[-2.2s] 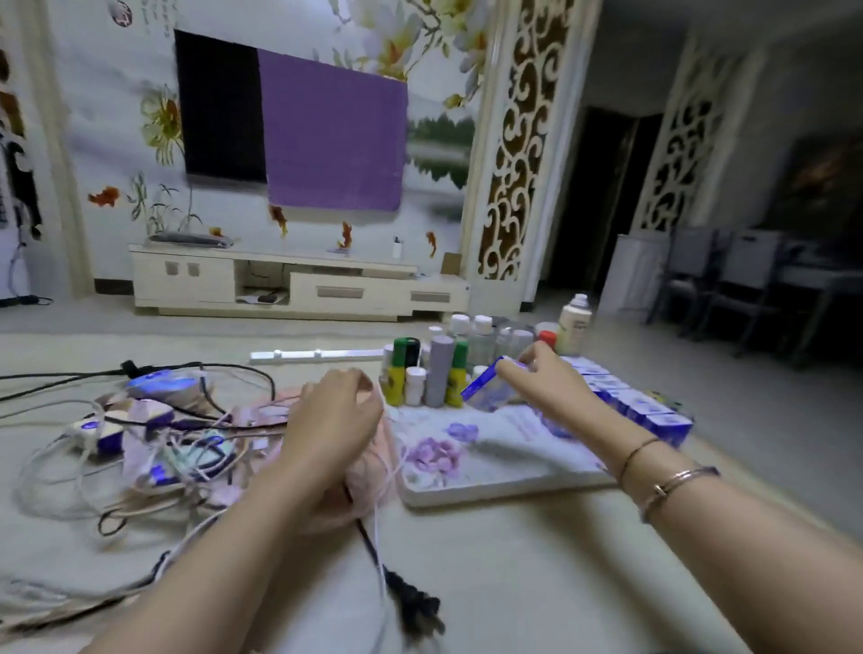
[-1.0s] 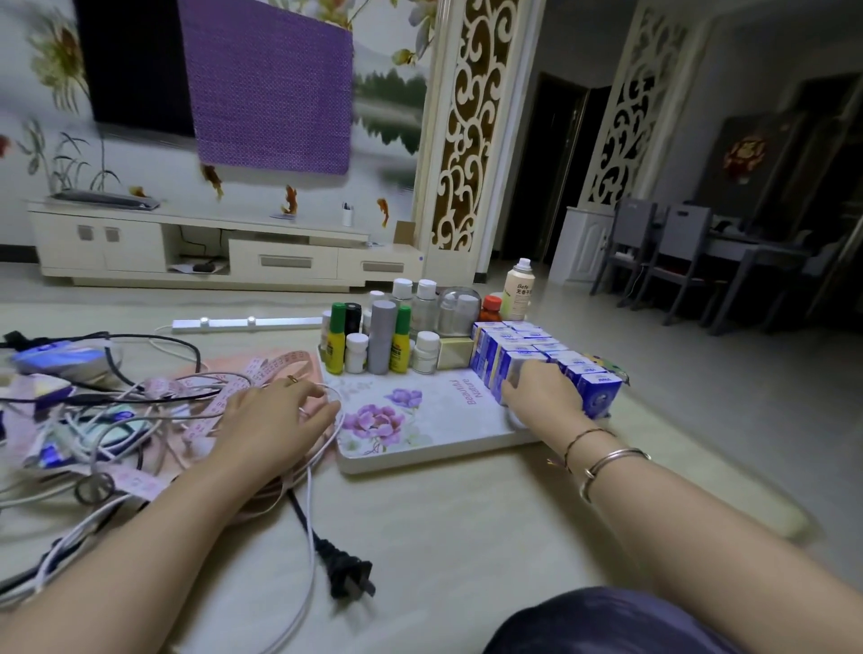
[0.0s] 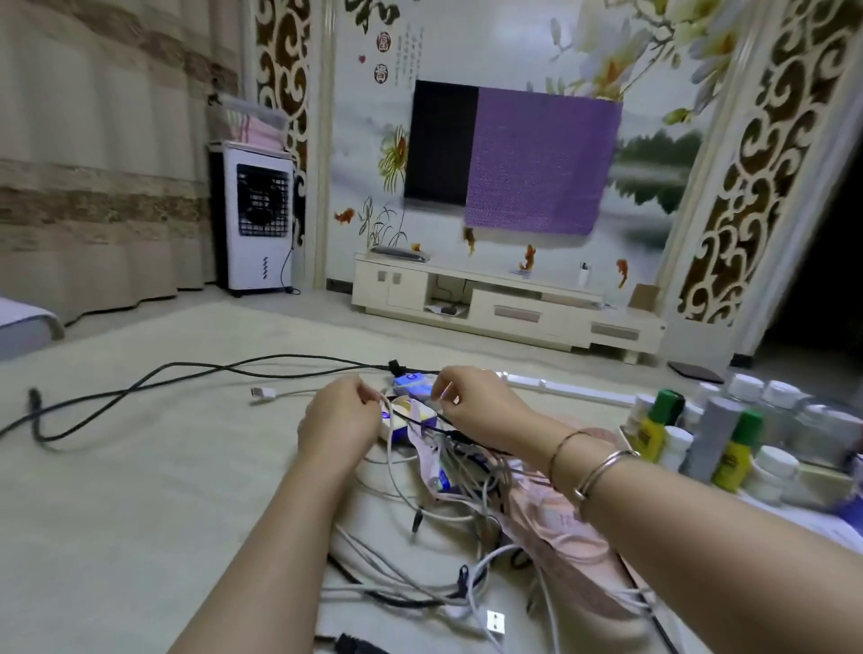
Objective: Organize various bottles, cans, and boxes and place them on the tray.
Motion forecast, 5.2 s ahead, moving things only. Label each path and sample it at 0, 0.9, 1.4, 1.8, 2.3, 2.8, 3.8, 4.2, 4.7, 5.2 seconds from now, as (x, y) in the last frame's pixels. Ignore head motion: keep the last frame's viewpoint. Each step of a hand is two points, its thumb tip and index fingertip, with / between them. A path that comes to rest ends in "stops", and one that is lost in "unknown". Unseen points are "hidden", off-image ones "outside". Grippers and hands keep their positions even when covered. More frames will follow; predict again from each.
yellow and blue tissue pack: (406, 419) (638, 394) outside outside outside outside hidden hidden outside outside
light blue tissue pack: (417, 386) (417, 386) (417, 386) (417, 386) (417, 386) (417, 386) (410, 387) (484, 378) outside outside
left hand: (362, 407)/(377, 406) (525, 400)/(536, 402) (679, 517)/(655, 505) (717, 539)/(661, 493) (695, 535)/(658, 489) (696, 536)/(659, 490) (386, 402)/(396, 399) (398, 390)/(412, 385) (704, 508)/(675, 485) (686, 548)/(670, 491)
right hand: (448, 394)/(432, 395) (634, 410)/(656, 377) outside outside outside outside (426, 386)/(437, 388) (484, 401)/(500, 370) (850, 488)/outside outside

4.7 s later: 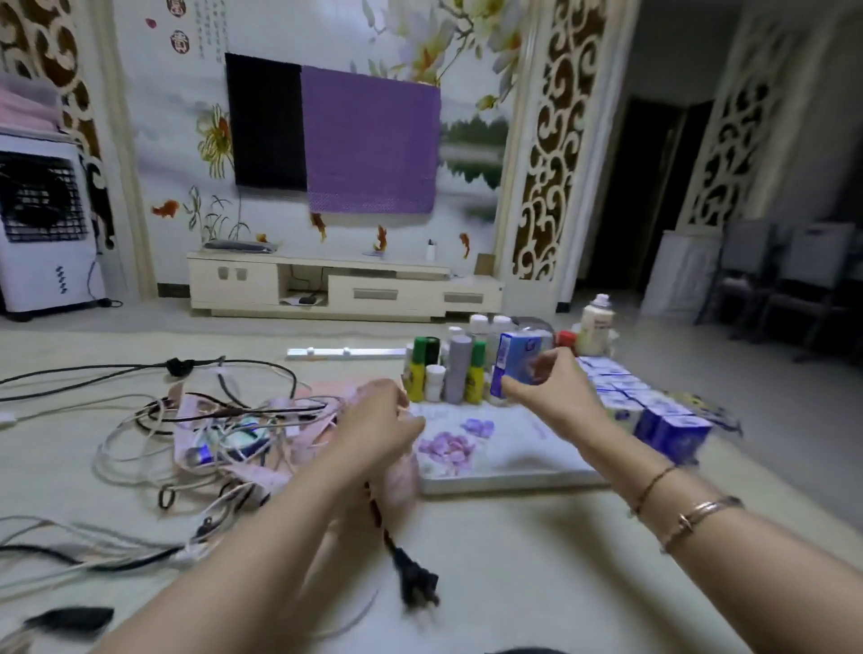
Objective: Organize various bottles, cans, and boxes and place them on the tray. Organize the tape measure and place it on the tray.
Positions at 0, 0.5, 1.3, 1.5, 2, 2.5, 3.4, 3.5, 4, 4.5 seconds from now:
light blue tissue pack: (516, 364) (618, 424) (654, 426) (640, 440) stops
green and blue tissue pack: (227, 441) (227, 441) (227, 441) (227, 441) (227, 441) (227, 442) (590, 420) (620, 437) (640, 437) (648, 439)
left hand: (420, 417)/(409, 406) (417, 451)/(415, 413) (426, 437)/(414, 414) (365, 417)/(371, 395) (160, 456)/(172, 443) (191, 454)/(189, 428) (469, 438)/(473, 424) (484, 442)/(487, 429) (448, 461)/(457, 467) (360, 442)/(387, 440)
right hand: (496, 378)/(528, 369) (593, 439)/(638, 427) (603, 422)/(597, 374) (522, 398)/(515, 375) (251, 405)/(238, 409) (265, 445)/(242, 420) (580, 393)/(612, 399) (608, 406)/(649, 411) (602, 426)/(640, 407) (475, 404)/(489, 408)

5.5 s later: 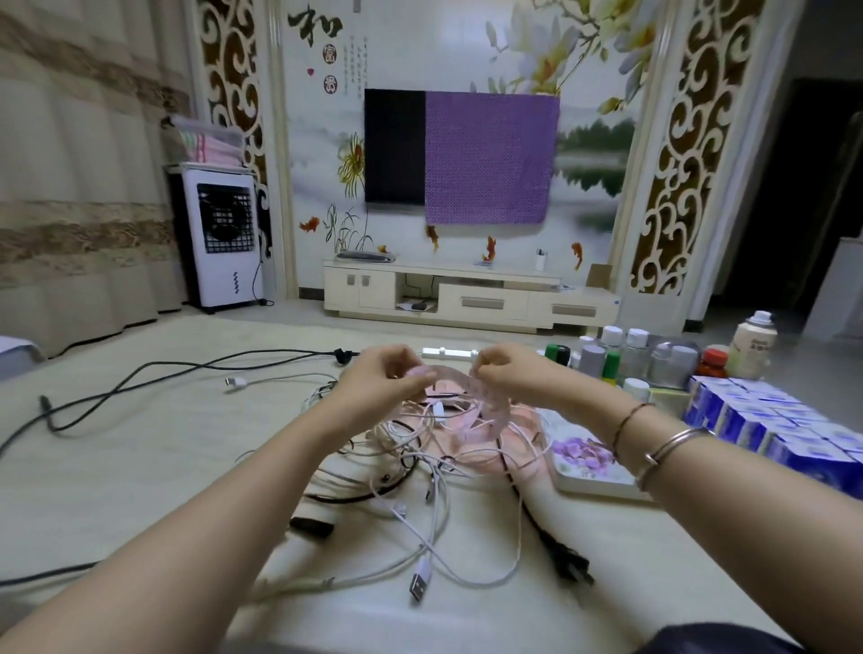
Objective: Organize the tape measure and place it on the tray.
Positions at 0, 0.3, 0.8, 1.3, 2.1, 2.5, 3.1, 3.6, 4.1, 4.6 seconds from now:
pink tape measure: (458, 384) (467, 324) (520, 286) (494, 315) (416, 352) (510, 316) (482, 430) (516, 405) (564, 441) (510, 442)
left hand: (439, 376)/(431, 381) (453, 324)/(443, 331) (531, 366)/(502, 329) (413, 360)/(410, 371) (430, 303)/(427, 333) (396, 339)/(380, 354) (425, 318)/(417, 345) (414, 352)/(401, 371) (354, 356)/(337, 374) (420, 337)/(403, 356)
right hand: (481, 374)/(470, 387) (480, 318)/(489, 351) (534, 210)/(518, 221) (564, 255)/(564, 268) (425, 386)/(422, 354) (531, 314)/(515, 328) (430, 377)/(427, 353) (465, 350)/(468, 372) (534, 370)/(551, 384) (444, 331)/(429, 378)

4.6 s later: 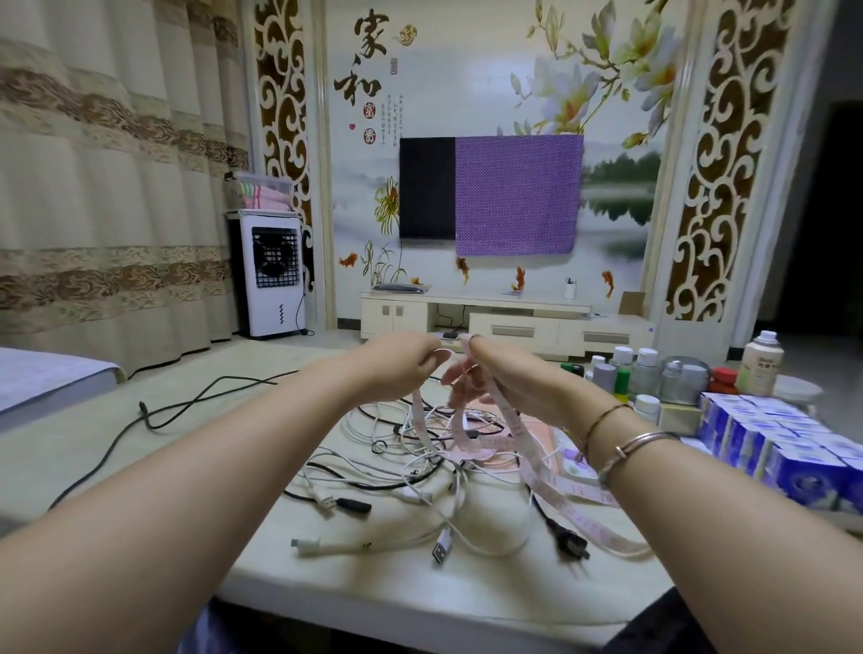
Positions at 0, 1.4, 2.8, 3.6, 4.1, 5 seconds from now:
pink tape measure: (512, 432) (553, 451) (567, 459) (561, 482) (545, 470) (530, 477)
left hand: (442, 349)/(428, 364) (442, 363)/(438, 379) (445, 380)/(418, 397) (478, 401)/(449, 396) (456, 374)/(452, 369) (437, 374)/(430, 373)
right hand: (461, 344)/(448, 381) (465, 344)/(489, 376) (472, 376)/(508, 382) (461, 386)/(470, 417) (485, 386)/(476, 406) (494, 406)/(486, 429)

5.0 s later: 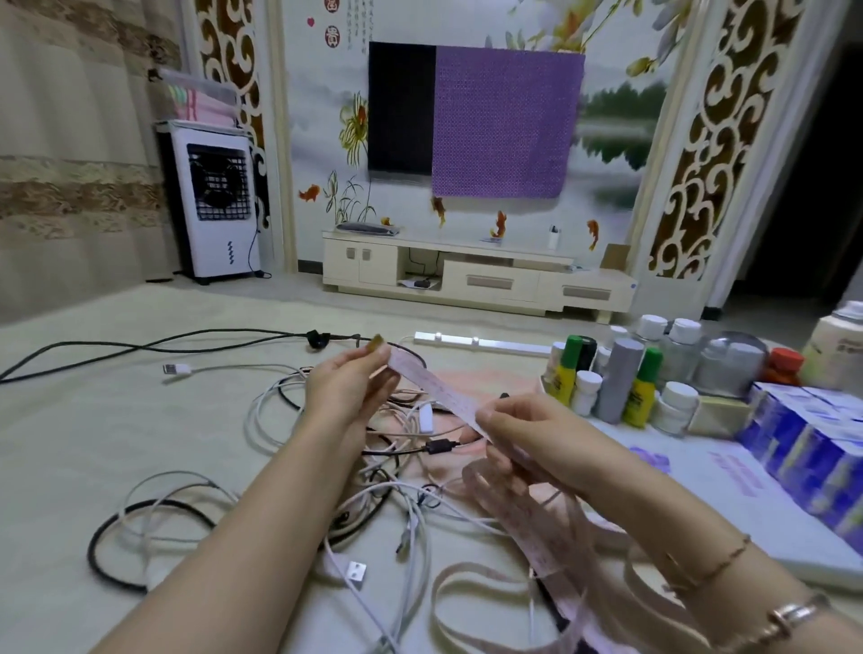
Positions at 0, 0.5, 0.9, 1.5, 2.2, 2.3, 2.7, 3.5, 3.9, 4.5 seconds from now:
pink tape measure: (526, 519) (585, 462) (693, 404) (622, 402) (538, 296) (525, 280) (468, 262) (441, 246) (438, 261) (449, 291)
left hand: (392, 350)/(381, 347) (342, 297)/(334, 295) (335, 339)/(327, 324) (562, 251)/(568, 268) (388, 257)/(413, 292) (438, 218)/(467, 279) (520, 273)/(511, 277) (400, 288)/(415, 330) (405, 282)/(389, 311) (418, 221)/(403, 268)
right hand: (477, 409)/(463, 445) (531, 287)/(591, 329) (605, 186)/(592, 237) (508, 87)/(591, 110) (555, 7)/(613, 38) outside outside outside/(549, 56) (629, 67)/(637, 141) (570, 325)/(574, 371)

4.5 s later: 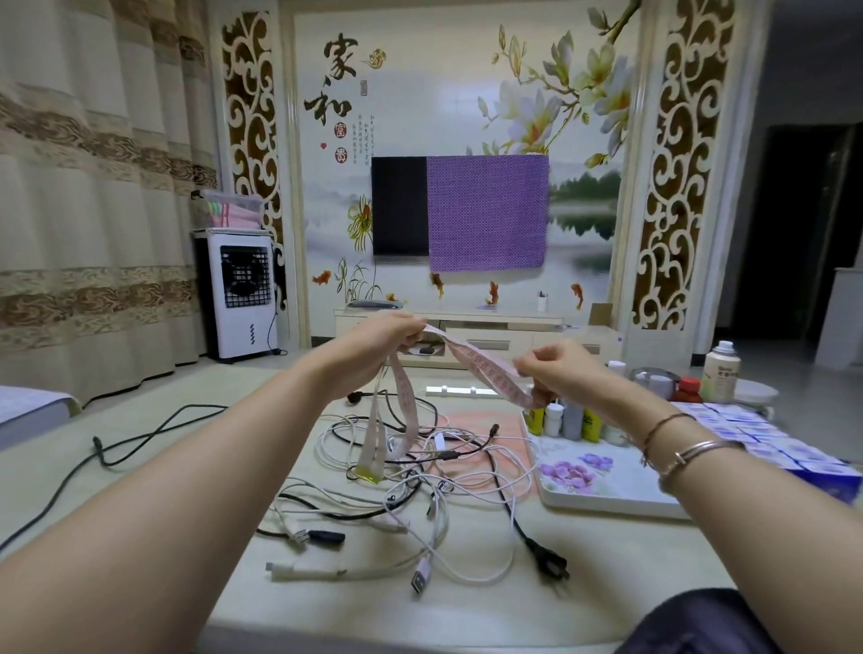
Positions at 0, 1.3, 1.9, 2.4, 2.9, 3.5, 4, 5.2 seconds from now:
pink tape measure: (445, 351) (497, 384) (531, 369) (561, 365) (558, 361) (644, 415) (642, 425) (636, 443)
left hand: (428, 319)/(423, 342) (470, 317)/(469, 299) (503, 381)/(503, 374) (555, 392)/(564, 392) (545, 379)/(544, 379) (639, 436)/(642, 433) (641, 459)/(634, 459) (621, 449)/(630, 450)
right hand: (512, 365)/(517, 390) (474, 373)/(465, 382) (547, 352)/(522, 342) (554, 336)/(540, 332) (565, 335)/(540, 332) (645, 406)/(644, 410) (646, 424)/(644, 420) (664, 450)/(648, 440)

